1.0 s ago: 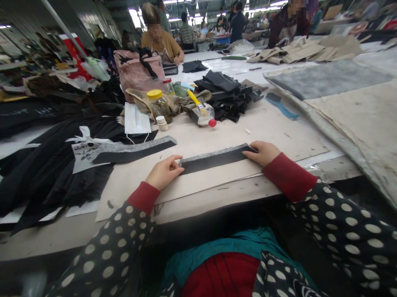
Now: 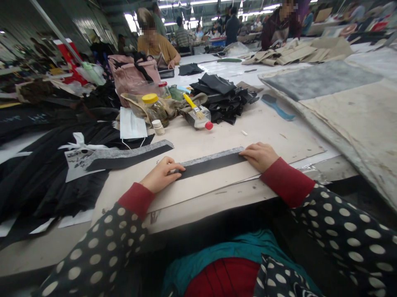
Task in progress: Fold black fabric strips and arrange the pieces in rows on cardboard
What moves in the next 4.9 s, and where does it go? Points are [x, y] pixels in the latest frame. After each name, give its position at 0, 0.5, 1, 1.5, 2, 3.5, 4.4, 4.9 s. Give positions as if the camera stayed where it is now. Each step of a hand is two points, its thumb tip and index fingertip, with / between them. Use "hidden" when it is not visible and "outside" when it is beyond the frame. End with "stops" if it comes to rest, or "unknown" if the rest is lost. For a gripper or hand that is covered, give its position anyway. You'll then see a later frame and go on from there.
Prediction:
black fabric strip with grey edge: [211, 163] [210, 164] [217, 160] [214, 161] [196, 171] stops
left hand: [180, 175]/[185, 171] [166, 176]/[172, 177] [207, 176]/[207, 164] [209, 182]/[205, 165] [237, 166]/[239, 166] [235, 163]/[237, 161] [236, 167]/[241, 163] [233, 165]/[237, 164]
right hand: [245, 155]/[240, 155] [246, 158]/[241, 156] [208, 179]/[206, 165] [245, 164]/[245, 152] [246, 162]/[240, 158] [246, 162]/[239, 162] [244, 159]/[235, 157] [241, 162]/[232, 161]

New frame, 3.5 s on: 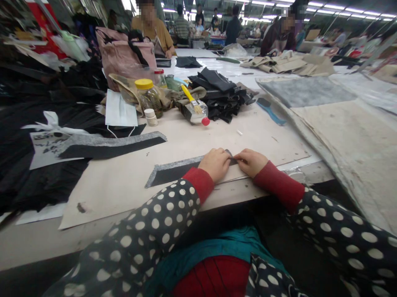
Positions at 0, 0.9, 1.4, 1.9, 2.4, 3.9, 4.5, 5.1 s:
black fabric strip with grey edge: [191, 167] [188, 168] [189, 167] [188, 166] [186, 166] [190, 165] [215, 161] [218, 160]
left hand: [230, 161]/[231, 159] [231, 165]/[235, 162] [227, 163]/[231, 162] [223, 160]/[227, 162] [221, 157]/[219, 154] [219, 154]/[222, 155] [214, 153]/[217, 149] [212, 153]/[218, 153]
right hand: [240, 161]/[233, 160] [239, 158]/[230, 155] [235, 160]/[226, 159] [234, 159]/[224, 157] [229, 158]/[228, 155] [231, 151]/[225, 155] [229, 156]/[230, 155] [232, 155]/[221, 153]

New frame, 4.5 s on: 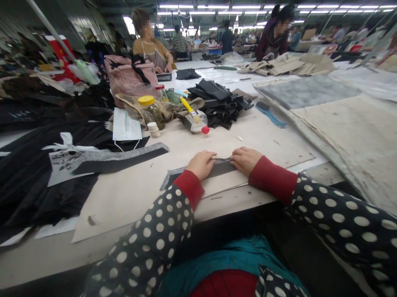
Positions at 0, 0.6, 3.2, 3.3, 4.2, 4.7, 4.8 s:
black fabric strip with grey edge: [217, 168] [219, 168] [209, 172] [209, 172] [208, 171] [205, 173] [205, 174]
right hand: [231, 162]/[232, 161] [233, 161]/[223, 160] unknown

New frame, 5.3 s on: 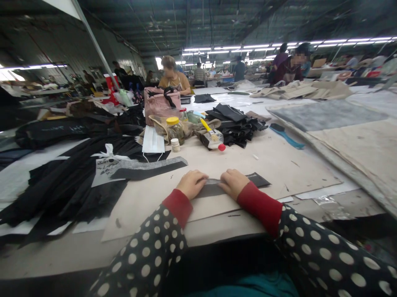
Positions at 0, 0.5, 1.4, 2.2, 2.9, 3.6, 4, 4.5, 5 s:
black fabric strip with grey edge: [215, 187] [209, 191] [236, 186] [222, 190] [230, 219] [228, 213] [230, 214] [229, 217] [231, 217]
left hand: [205, 181]/[209, 179] [204, 183]/[209, 185] [193, 184]/[201, 185] [197, 189]/[200, 175] [207, 176]/[207, 163] [200, 175]/[204, 173] [199, 175]/[204, 175] [196, 177]/[202, 176] [206, 178]/[211, 172]
right hand: [220, 184]/[222, 182] [213, 186]/[214, 187] [208, 187]/[206, 189] [244, 190]/[244, 185] [211, 178]/[206, 167] [212, 177]/[206, 173] [212, 177]/[207, 176] [207, 177]/[209, 179] [216, 177]/[214, 171]

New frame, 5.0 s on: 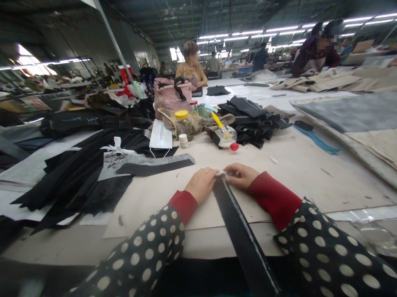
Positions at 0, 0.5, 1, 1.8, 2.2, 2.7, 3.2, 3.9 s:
left hand: [214, 180]/[220, 174] [215, 180]/[220, 179] [219, 180]/[218, 182] [217, 176]/[218, 177] [215, 173]/[215, 177] [218, 176]/[218, 178] [217, 178]/[217, 179] [215, 183]/[216, 185]
right hand: [226, 181]/[223, 172] [227, 180]/[222, 178] [228, 178]/[225, 182] [223, 172]/[224, 179] [222, 175]/[222, 177] [222, 179]/[221, 181] [221, 181]/[221, 182] [222, 183]/[220, 182]

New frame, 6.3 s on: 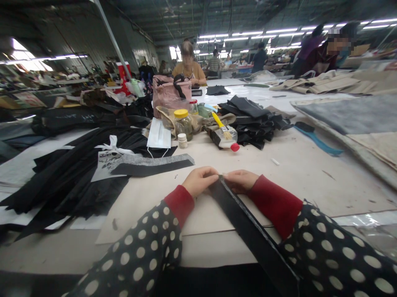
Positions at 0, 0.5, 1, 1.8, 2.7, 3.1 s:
black fabric strip with grey edge: [249, 229] [246, 227] [248, 223] [250, 221] [231, 226] [236, 226]
left hand: [219, 178]/[220, 179] [220, 177]/[219, 180] [217, 174]/[217, 177] [220, 178]/[216, 175] [217, 176]/[215, 157] [219, 175]/[219, 172]

